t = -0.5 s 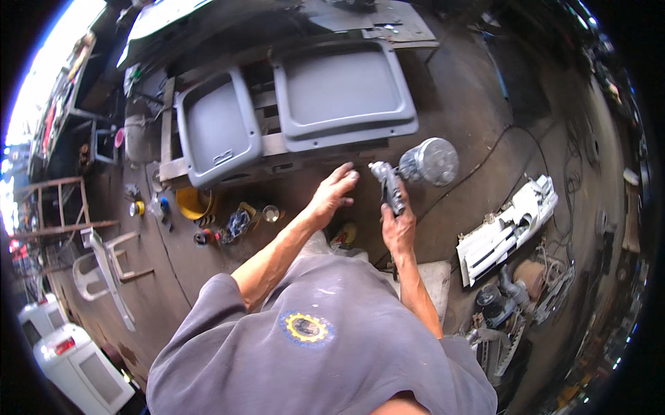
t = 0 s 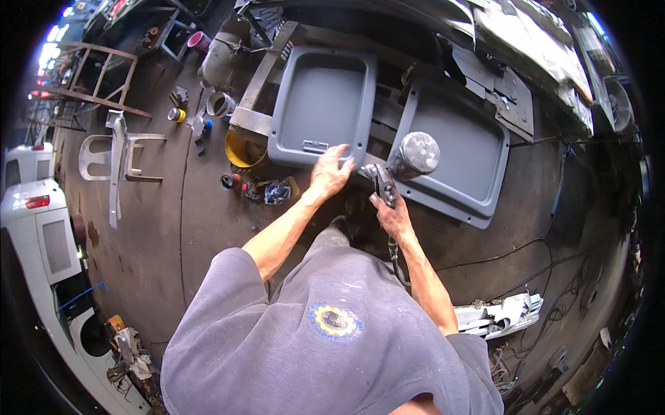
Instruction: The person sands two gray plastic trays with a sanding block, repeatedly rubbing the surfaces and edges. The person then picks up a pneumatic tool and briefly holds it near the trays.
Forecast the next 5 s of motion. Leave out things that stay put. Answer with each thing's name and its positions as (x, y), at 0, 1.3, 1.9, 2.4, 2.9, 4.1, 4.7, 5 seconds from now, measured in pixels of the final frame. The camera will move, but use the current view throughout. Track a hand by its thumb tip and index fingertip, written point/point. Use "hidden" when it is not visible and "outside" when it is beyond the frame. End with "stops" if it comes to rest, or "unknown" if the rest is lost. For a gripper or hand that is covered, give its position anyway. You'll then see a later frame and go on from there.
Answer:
metal spray gun with paint cup and air hose: (395, 174) (494, 154) (484, 224) (513, 235) (520, 212) (454, 241) (441, 211) (489, 269)
left hand: (356, 163)/(346, 142) (293, 171)/(309, 150) (416, 110)/(411, 90) (493, 140)/(490, 124) (456, 117)/(454, 98) (392, 220)/(407, 207) (400, 256)/(401, 253) (439, 297)/(440, 300)
right hand: (372, 199)/(382, 175) (469, 159)/(464, 160) (460, 231)/(468, 223) (496, 238)/(496, 233) (506, 220)/(502, 218) (432, 254)/(447, 236) (419, 226)/(433, 207) (462, 274)/(464, 264)

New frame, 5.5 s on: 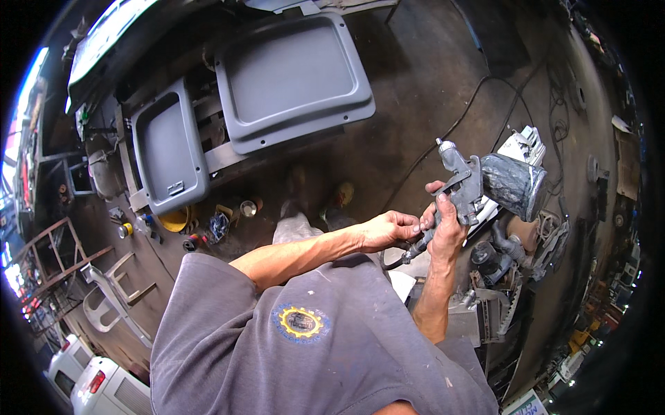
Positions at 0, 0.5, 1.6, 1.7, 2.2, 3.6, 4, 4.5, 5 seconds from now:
metal spray gun with paint cup and air hose: (474, 185) (463, 159) (407, 104) (410, 100) (374, 84) (416, 157) (441, 169) (447, 174) (431, 170)
left hand: (419, 228)/(424, 235) (417, 215)/(422, 218) (383, 179)/(395, 177) (383, 175)/(395, 175) (358, 162)/(371, 161) (352, 209)/(359, 203) (303, 208)/(306, 201) (362, 220)/(369, 214) (395, 246)/(402, 245)
right hand: (442, 195)/(436, 188) (431, 175)/(426, 169) (377, 121)/(377, 122) (379, 119)/(379, 119) (348, 107)/(350, 106) (388, 176)/(389, 178) (412, 188)/(411, 189) (417, 190)/(414, 191) (402, 190)/(403, 181)

